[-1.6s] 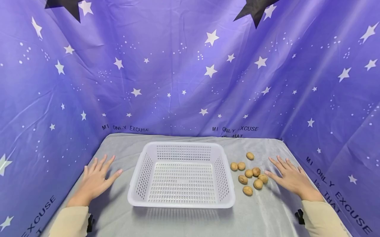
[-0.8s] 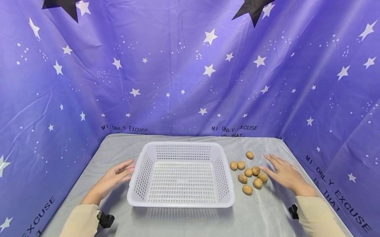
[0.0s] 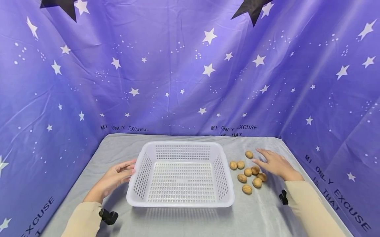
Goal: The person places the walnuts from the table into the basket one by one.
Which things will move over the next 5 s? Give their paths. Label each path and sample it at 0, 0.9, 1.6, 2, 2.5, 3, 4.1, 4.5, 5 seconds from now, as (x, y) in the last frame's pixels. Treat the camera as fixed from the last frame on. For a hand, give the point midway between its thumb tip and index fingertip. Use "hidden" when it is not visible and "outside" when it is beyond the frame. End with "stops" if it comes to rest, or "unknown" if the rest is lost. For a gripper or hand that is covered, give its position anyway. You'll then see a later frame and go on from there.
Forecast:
brown walnut: (249, 155) (249, 154) (250, 153) (248, 148) (236, 139) (209, 136) (165, 165) (163, 168) (163, 169)
right hand: (259, 155) (252, 156) (254, 153) (251, 148) (238, 139) (211, 137) (166, 167) (165, 169) (166, 165)

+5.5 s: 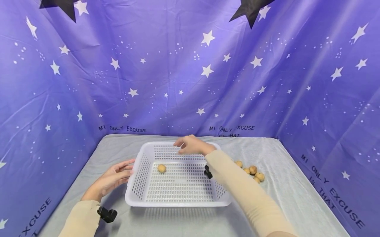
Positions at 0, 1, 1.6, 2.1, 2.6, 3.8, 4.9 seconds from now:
brown walnut: (239, 163) (239, 163) (239, 165) (239, 161) (236, 149) (183, 157) (172, 168)
right hand: (178, 150) (229, 151) (241, 165) (242, 161) (240, 148) (184, 158) (173, 169)

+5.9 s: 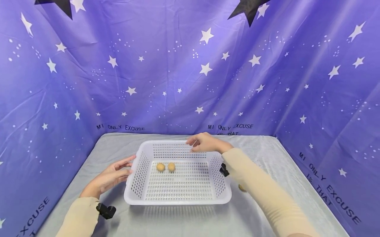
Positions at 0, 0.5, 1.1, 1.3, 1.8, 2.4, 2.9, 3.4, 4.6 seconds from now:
brown walnut: (230, 164) (230, 164) (230, 164) (230, 164) (230, 163) (231, 160) (231, 149) (219, 145) (184, 162)
right hand: (191, 148) (215, 144) (231, 155) (233, 160) (233, 163) (234, 160) (234, 149) (221, 145) (186, 164)

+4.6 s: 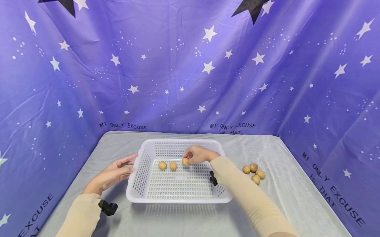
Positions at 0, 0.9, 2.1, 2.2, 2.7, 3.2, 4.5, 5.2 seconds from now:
brown walnut: (254, 167) (254, 167) (254, 167) (254, 167) (254, 167) (253, 167) (245, 151) (214, 144)
right hand: (188, 163) (185, 165) (217, 143) (222, 144) (244, 154) (255, 166) (247, 151) (217, 144)

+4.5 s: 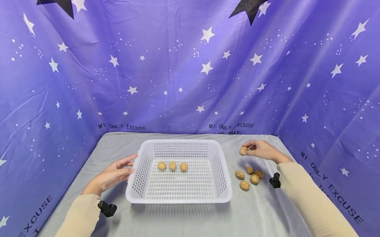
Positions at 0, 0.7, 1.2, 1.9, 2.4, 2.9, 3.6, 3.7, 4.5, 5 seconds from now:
brown walnut: (243, 151) (213, 144) (199, 152) (194, 164) stops
right hand: (246, 150) (216, 144) (201, 152) (195, 165) (194, 167) (195, 161) (213, 151) (219, 150) (238, 166) (241, 175)

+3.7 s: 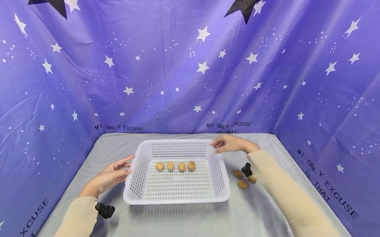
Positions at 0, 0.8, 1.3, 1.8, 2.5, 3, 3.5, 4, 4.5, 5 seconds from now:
brown walnut: (237, 174) (237, 174) (237, 173) (238, 165) (218, 148) (184, 157) (163, 172) (154, 180) stops
right hand: (216, 150) (236, 165) (239, 173) (239, 165) (219, 147) (184, 158) (163, 174) (155, 182) (155, 181) (157, 177)

